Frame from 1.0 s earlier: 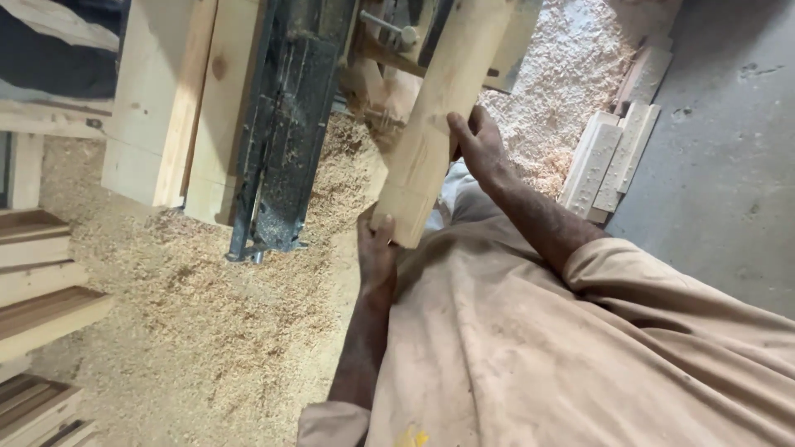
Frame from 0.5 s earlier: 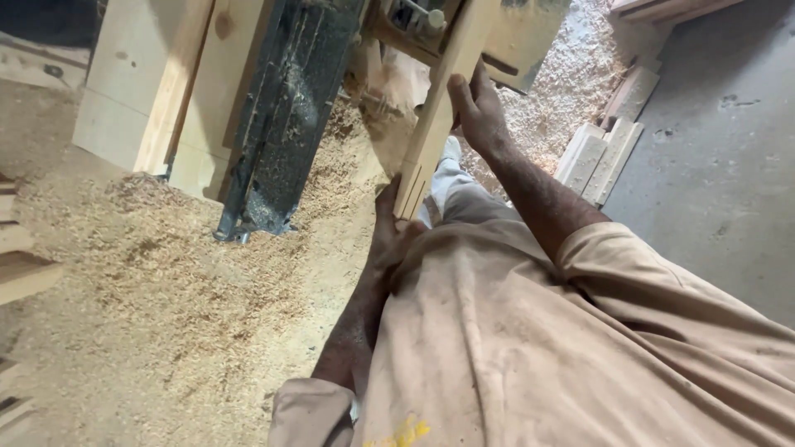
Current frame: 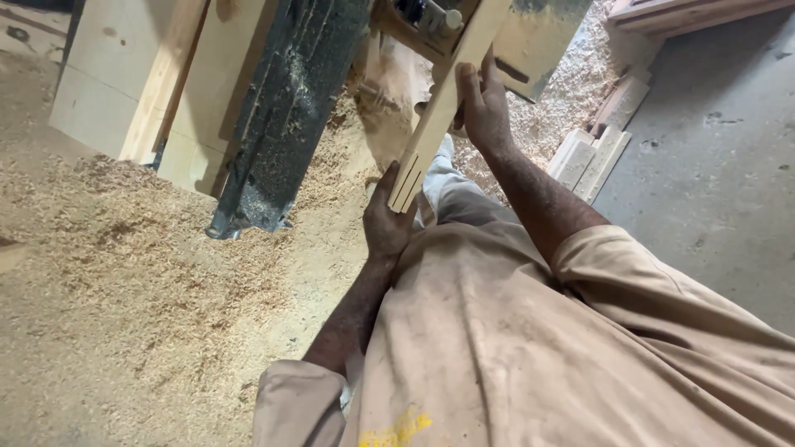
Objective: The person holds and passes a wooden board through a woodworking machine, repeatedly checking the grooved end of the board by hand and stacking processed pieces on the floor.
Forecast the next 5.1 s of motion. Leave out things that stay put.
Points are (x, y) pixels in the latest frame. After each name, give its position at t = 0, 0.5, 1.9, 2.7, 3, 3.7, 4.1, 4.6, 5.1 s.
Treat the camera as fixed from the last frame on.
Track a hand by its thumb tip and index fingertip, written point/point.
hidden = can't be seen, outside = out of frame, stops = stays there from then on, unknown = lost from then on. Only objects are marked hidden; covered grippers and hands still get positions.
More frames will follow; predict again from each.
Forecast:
pale wooden board with slotted ends: (457, 77) (451, 74) outside outside outside outside outside (457, 115) (442, 220)
left hand: (415, 193)/(393, 163) (407, 197)/(390, 163) (412, 115)/(385, 59) outside outside outside (420, 122)/(397, 74) (401, 247)/(388, 201) (378, 331)/(388, 278)
right hand: (465, 66)/(482, 31) (457, 67)/(483, 33) outside outside outside outside outside (460, 106)/(483, 85) (423, 260)/(461, 201)

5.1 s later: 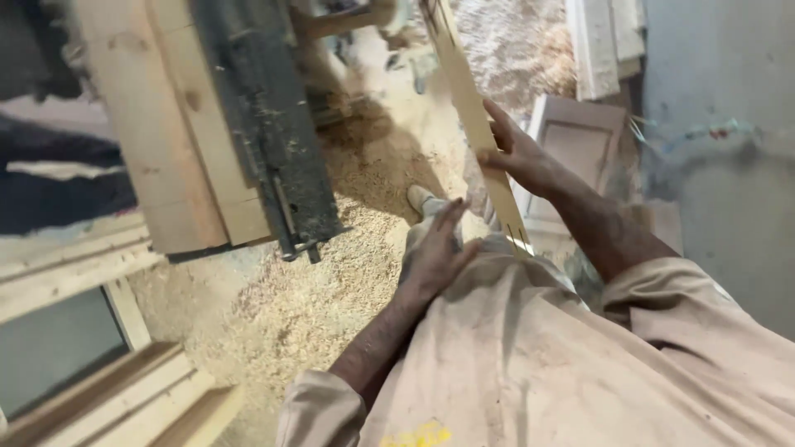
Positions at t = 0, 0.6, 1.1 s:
pale wooden board with slotted ends: (473, 118) (467, 290) (436, 367)
left hand: (483, 243)/(465, 200) (456, 327)/(455, 267) (362, 354)/(363, 326)
right hand: (477, 157)/(481, 96) (457, 307)/(518, 277) (444, 409)/(479, 366)

